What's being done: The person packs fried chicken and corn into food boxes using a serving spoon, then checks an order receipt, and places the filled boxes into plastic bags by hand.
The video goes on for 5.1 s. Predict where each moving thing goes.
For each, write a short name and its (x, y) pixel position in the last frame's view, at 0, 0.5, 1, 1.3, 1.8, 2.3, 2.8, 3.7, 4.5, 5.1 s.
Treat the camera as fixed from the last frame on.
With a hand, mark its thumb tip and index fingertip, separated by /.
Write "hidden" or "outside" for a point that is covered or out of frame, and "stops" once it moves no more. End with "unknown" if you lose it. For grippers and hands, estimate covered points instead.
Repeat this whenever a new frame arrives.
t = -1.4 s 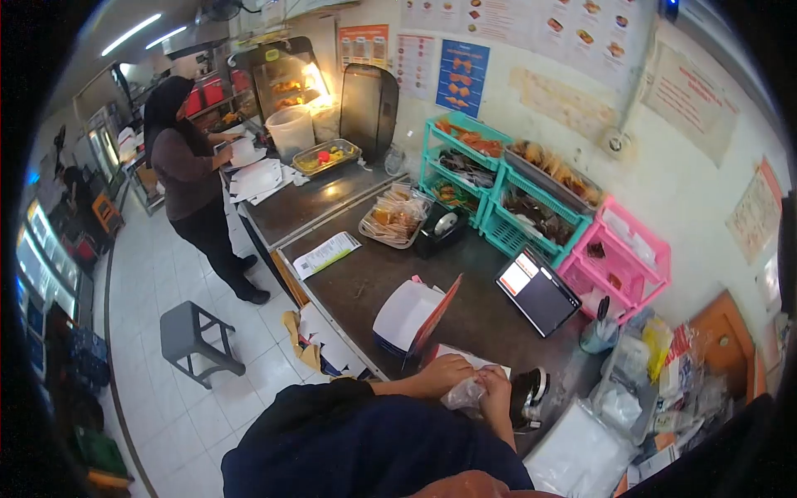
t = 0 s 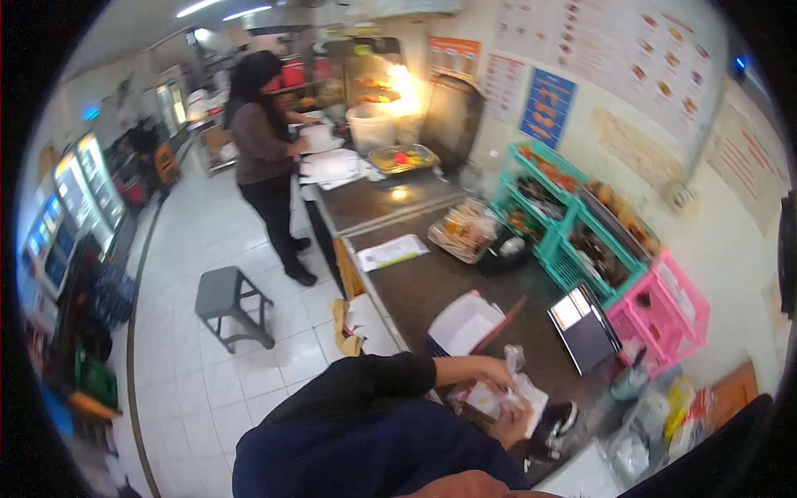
left hand: (518, 392)/(511, 394) (509, 395)/(504, 395) (508, 395)/(509, 394) (503, 400)/(505, 396) (504, 399)/(507, 394) (501, 394)/(503, 391) (507, 387)/(506, 388) (505, 390)/(499, 395) (506, 397)/(509, 392) (459, 287)/(470, 285)
right hand: (505, 409)/(511, 406) (513, 402)/(522, 404) (508, 404)/(519, 395) (511, 402)/(525, 394) (508, 404)/(516, 399) (511, 403)/(522, 402) (514, 399)/(526, 405) (516, 405)/(519, 394) (526, 410)/(528, 412) (529, 443)/(532, 444)

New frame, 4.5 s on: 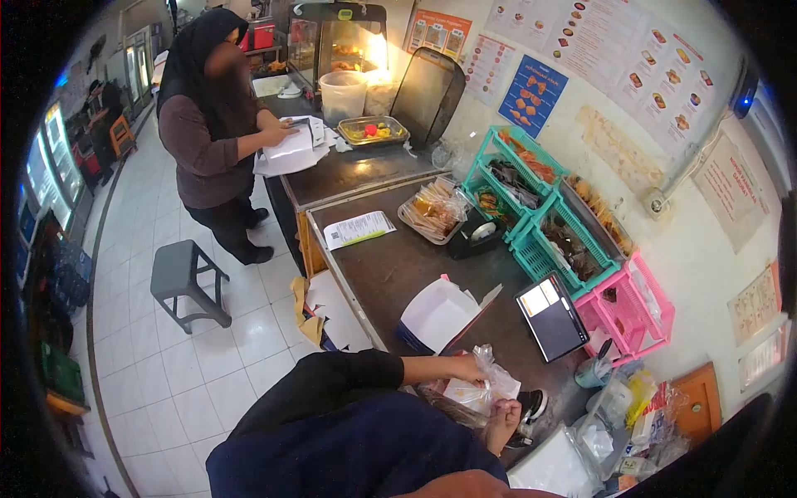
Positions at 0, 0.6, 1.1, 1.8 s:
white order receipt: (359, 229) (359, 229) (400, 173) (479, 459)
left hand: (483, 388)/(484, 382) (440, 276)/(451, 274) (400, 183)/(400, 175) (484, 446)/(483, 443)
right hand: (505, 403)/(506, 403) (507, 434)/(509, 434) (447, 456)/(452, 459) (512, 462)/(516, 462)

